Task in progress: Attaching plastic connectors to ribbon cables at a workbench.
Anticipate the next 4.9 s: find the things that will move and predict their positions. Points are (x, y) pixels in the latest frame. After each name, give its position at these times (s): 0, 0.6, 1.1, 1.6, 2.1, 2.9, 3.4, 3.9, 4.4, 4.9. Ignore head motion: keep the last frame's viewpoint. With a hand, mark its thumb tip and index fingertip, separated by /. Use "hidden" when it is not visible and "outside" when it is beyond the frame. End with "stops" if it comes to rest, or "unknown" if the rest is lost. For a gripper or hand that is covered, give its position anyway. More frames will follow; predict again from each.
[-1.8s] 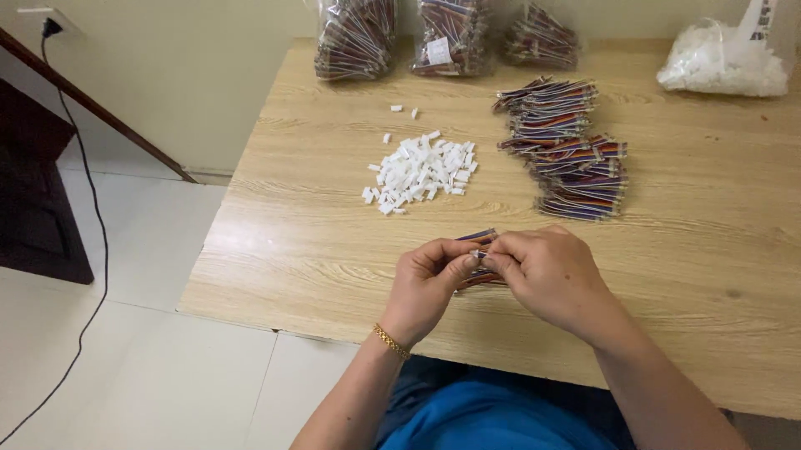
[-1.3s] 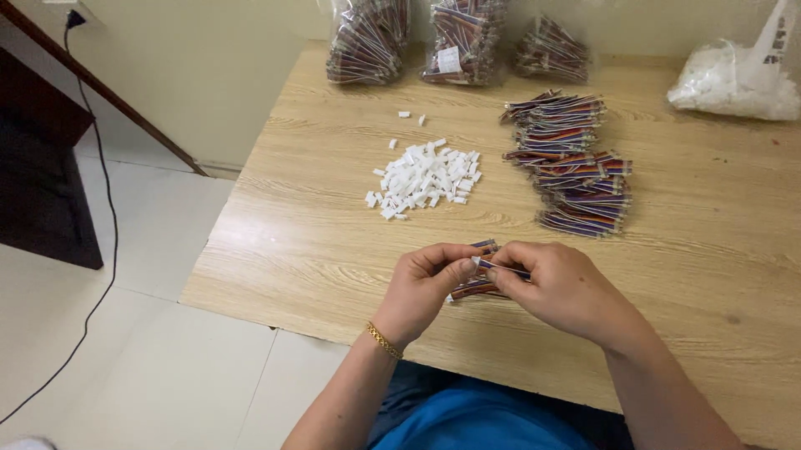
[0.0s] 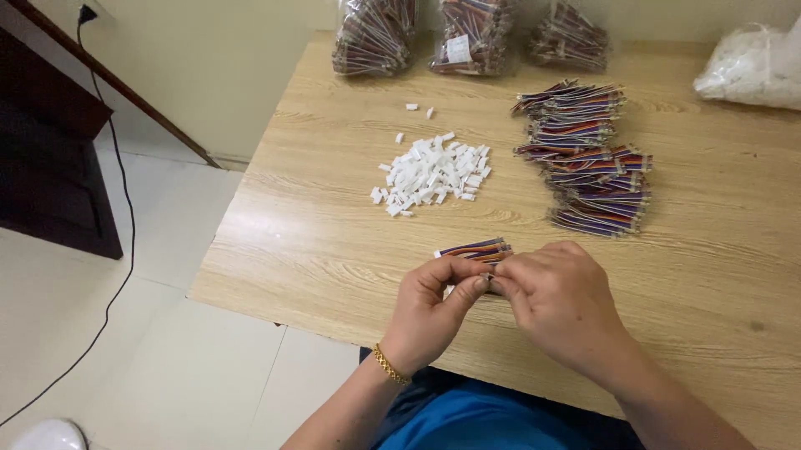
multicolored ribbon cable: (496, 280) (511, 241) (501, 247) (498, 248) (507, 246) (496, 252) (502, 254) (502, 267) stops
white plastic connector: (486, 278) (477, 228) (465, 232) (459, 234) (469, 231) (475, 244) (483, 246) (484, 264) (476, 263) (475, 265)
left hand: (485, 281)/(490, 273) (458, 242)/(464, 231) (471, 246)/(473, 248) (483, 252)/(481, 261) (478, 253)/(477, 256) (485, 257)/(491, 261) (480, 262)/(481, 262) (478, 262)/(484, 253) (471, 260)/(478, 251) (472, 260)/(482, 247)
right hand: (495, 281)/(505, 283) (528, 254)/(522, 267) (515, 258)/(513, 273) (509, 260)/(510, 272) (523, 258)/(521, 272) (493, 260)/(494, 270) (497, 262)/(504, 274) (501, 272)/(507, 283) (499, 287)/(503, 290) (502, 275)/(508, 285)

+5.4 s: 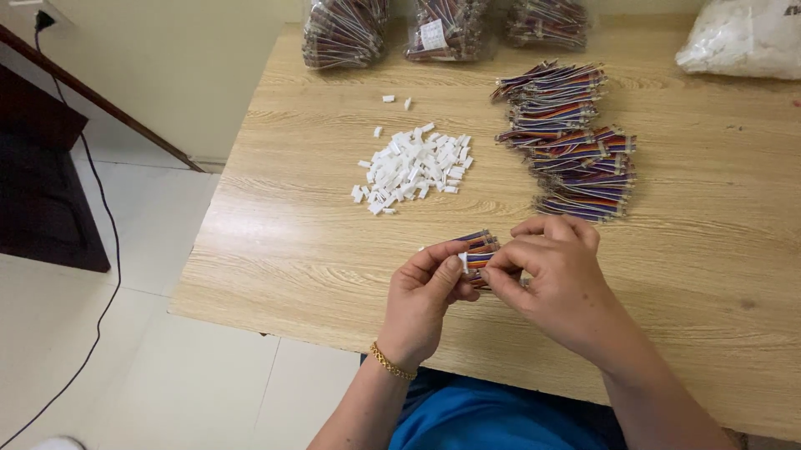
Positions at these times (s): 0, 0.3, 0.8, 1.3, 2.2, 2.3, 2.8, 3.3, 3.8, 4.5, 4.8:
multicolored ribbon cable: (483, 261) (483, 261) (487, 261) (486, 260) (490, 261) (494, 260) (497, 260) (503, 249) (499, 246) (495, 258) (495, 258)
multicolored ribbon cable: hidden hidden hidden hidden hidden hidden hidden hidden hidden (557, 139) (575, 113)
white plastic connector: (463, 262) (464, 262) (467, 262) (467, 261) (474, 259) (478, 259) (456, 264) (451, 254) (445, 243) stops
left hand: (459, 258)/(468, 243) (464, 255)/(471, 240) (466, 256)/(471, 241) (464, 258)/(469, 242) (478, 258)/(483, 243) (477, 265)/(482, 253) (449, 247)/(452, 239) (448, 258)/(446, 241) (455, 265)/(460, 251) (448, 266)/(452, 254) (448, 249)/(439, 226)
right hand: (488, 268)/(497, 279) (489, 270)/(496, 279) (489, 267)/(498, 279) (488, 268)/(496, 280) (487, 266)/(495, 277) (491, 269)/(497, 275) (543, 240)/(551, 206) (626, 193)/(627, 185) (615, 175)/(626, 173) (569, 133)/(587, 130) (617, 111)/(620, 107)

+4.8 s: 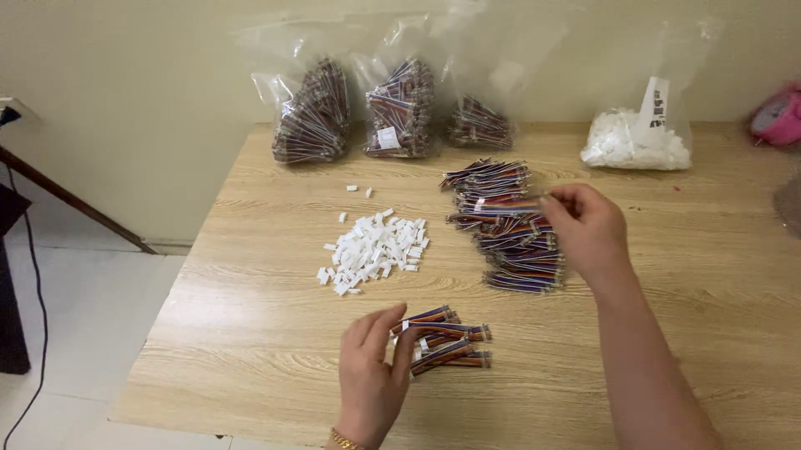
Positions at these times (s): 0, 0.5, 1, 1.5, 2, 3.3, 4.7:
multicolored ribbon cable: (511, 204) (467, 316) (459, 321) (461, 319) (460, 318) (434, 328) (450, 333)
left hand: (414, 329)/(404, 307) (448, 325)/(448, 321) (458, 337)/(465, 338) (450, 334)/(455, 338) (430, 336)/(430, 338) (353, 291)/(358, 284) (427, 332)/(433, 318)
right hand: (542, 203)/(544, 199) (488, 306)/(476, 297) (472, 319)/(468, 308) (475, 322)/(468, 300) (492, 315)/(490, 282) (459, 336)/(458, 343) (461, 343)/(460, 356)

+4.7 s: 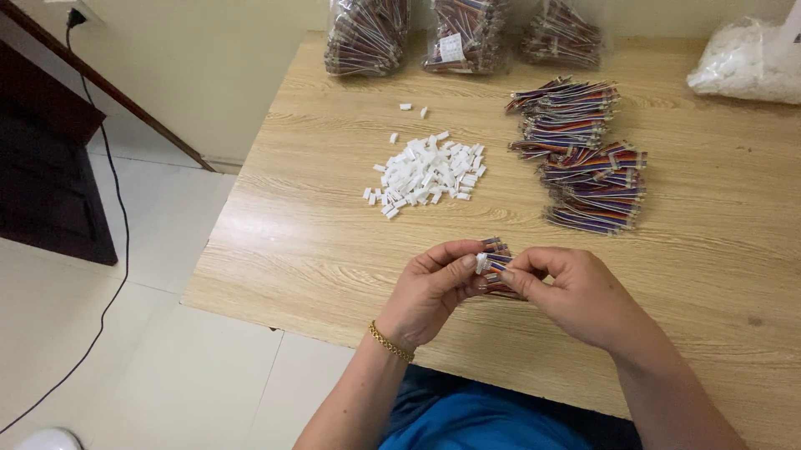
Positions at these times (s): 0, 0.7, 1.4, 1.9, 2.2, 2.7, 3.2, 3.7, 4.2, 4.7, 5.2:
left hand: (475, 259)/(482, 246) (476, 260)/(481, 249) (481, 263)/(485, 250) (482, 263)/(483, 250) (494, 263)/(493, 250) (490, 263)/(491, 250) (487, 263)/(488, 249) (496, 263)/(495, 250) (497, 266)/(496, 251) (502, 264)/(499, 246) (502, 266)/(503, 248)
right hand: (510, 273)/(507, 286) (512, 275)/(509, 285) (515, 274)/(515, 286) (515, 271)/(515, 282) (520, 272)/(521, 286) (521, 273)/(521, 285) (520, 272)/(520, 284) (522, 272)/(521, 283) (522, 275)/(522, 287) (524, 266)/(521, 276) (519, 269)/(522, 278)

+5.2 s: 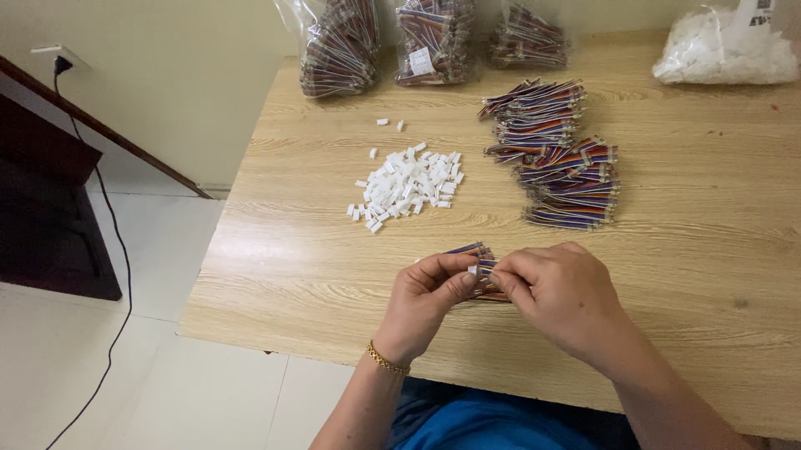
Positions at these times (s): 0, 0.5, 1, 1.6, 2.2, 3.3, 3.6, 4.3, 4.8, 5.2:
multicolored ribbon cable: (488, 267) (488, 268) (488, 270) (489, 271) (492, 276) (486, 274) (486, 278) (485, 274) (494, 249) (493, 249)
white plastic connector: (473, 270) (474, 271) (474, 271) (475, 272) (479, 274) (472, 272) (473, 276) (474, 272) (462, 241) (460, 242)
left hand: (479, 271)/(480, 254) (481, 274)/(482, 255) (479, 277)/(480, 260) (478, 277)/(479, 260) (483, 278)/(485, 262) (477, 274)/(480, 255) (480, 278)/(482, 261) (483, 276)/(484, 260) (450, 248)/(463, 248) (462, 257)/(465, 257)
right hand: (497, 273)/(501, 281) (499, 274)/(506, 278) (499, 273)/(507, 278) (499, 274)/(509, 280) (502, 278)/(512, 287) (494, 277)/(503, 290) (493, 278)/(500, 288) (490, 271)/(488, 276) (506, 249)/(504, 266) (507, 253)/(505, 266)

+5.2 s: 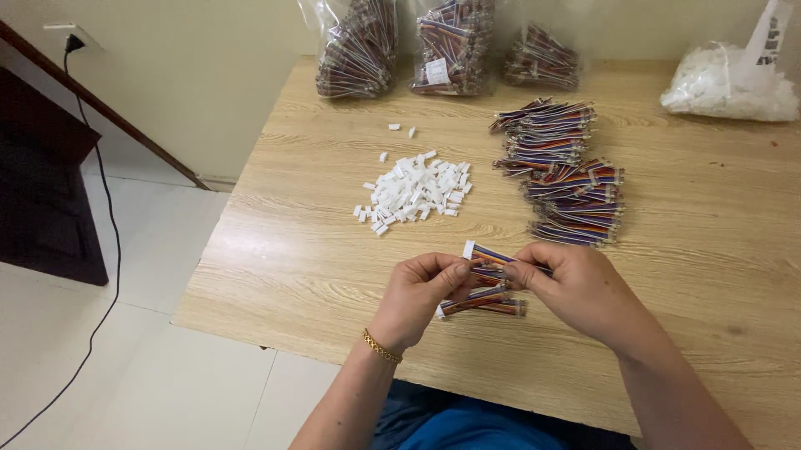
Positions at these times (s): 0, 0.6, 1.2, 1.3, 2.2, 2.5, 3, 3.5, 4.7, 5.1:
multicolored ribbon cable: (501, 260) (492, 265) (490, 273) stops
white plastic connector: (468, 250) (474, 257) (471, 261) (469, 262) (471, 269) (471, 269) (474, 265) (471, 265) (479, 265) hidden
left hand: (468, 265)/(471, 266) (481, 273)/(482, 271) (472, 263)/(480, 257) (464, 264)/(472, 257) (465, 271)/(475, 262) (466, 270)/(474, 261) (471, 270)/(476, 260) (469, 270)/(473, 261) (480, 270)/(482, 262) (453, 269)/(453, 257)
right hand: (515, 264)/(512, 277) (495, 273)/(493, 282) (488, 299)/(493, 303) (490, 309)/(489, 310) (497, 286)/(500, 289) (498, 283)/(501, 287) (497, 280)/(503, 288) (494, 283)/(499, 287) (487, 277)/(494, 288) (569, 200)/(567, 193)

